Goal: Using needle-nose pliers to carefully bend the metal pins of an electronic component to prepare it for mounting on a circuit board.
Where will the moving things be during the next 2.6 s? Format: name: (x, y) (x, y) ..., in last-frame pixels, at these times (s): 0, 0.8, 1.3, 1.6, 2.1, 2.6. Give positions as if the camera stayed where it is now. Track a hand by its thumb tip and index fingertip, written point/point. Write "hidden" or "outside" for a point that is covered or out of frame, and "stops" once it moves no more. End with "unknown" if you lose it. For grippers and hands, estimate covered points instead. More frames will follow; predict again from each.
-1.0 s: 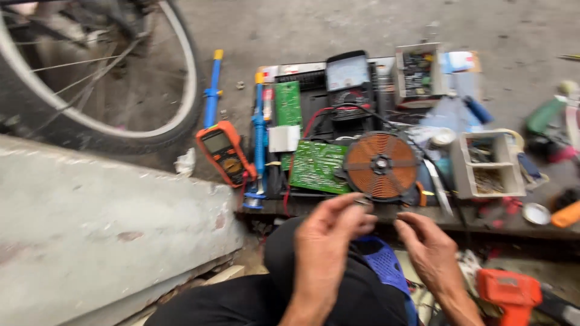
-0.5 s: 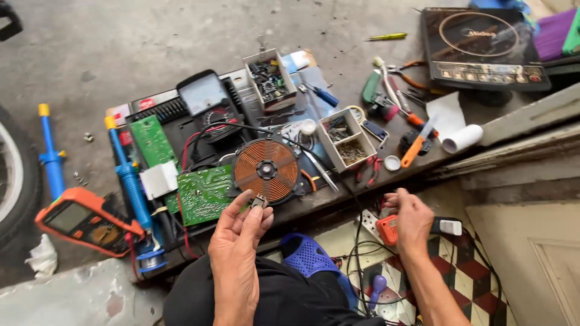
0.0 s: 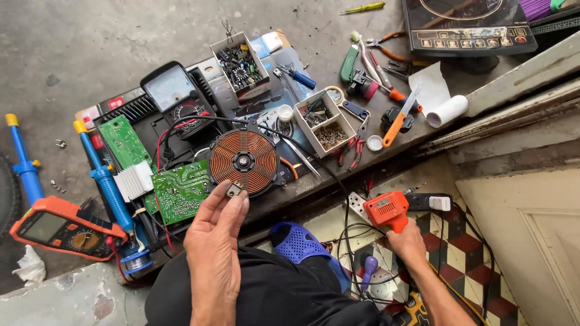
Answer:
small black transistor: (234, 190) (181, 204) (211, 203) (141, 244) outside outside
orange soldering gun: (387, 210) (385, 150) (364, 132) (363, 129) (349, 132) (422, 177)
left hand: (236, 202)/(228, 183) (187, 218)/(178, 205) (216, 221)/(199, 204) (148, 264)/(130, 253) outside outside
right hand: (392, 232)/(404, 224) (365, 169)/(370, 168) (352, 156)/(364, 166) (356, 151)/(367, 163) (350, 147)/(357, 145) (396, 159)/(405, 143)

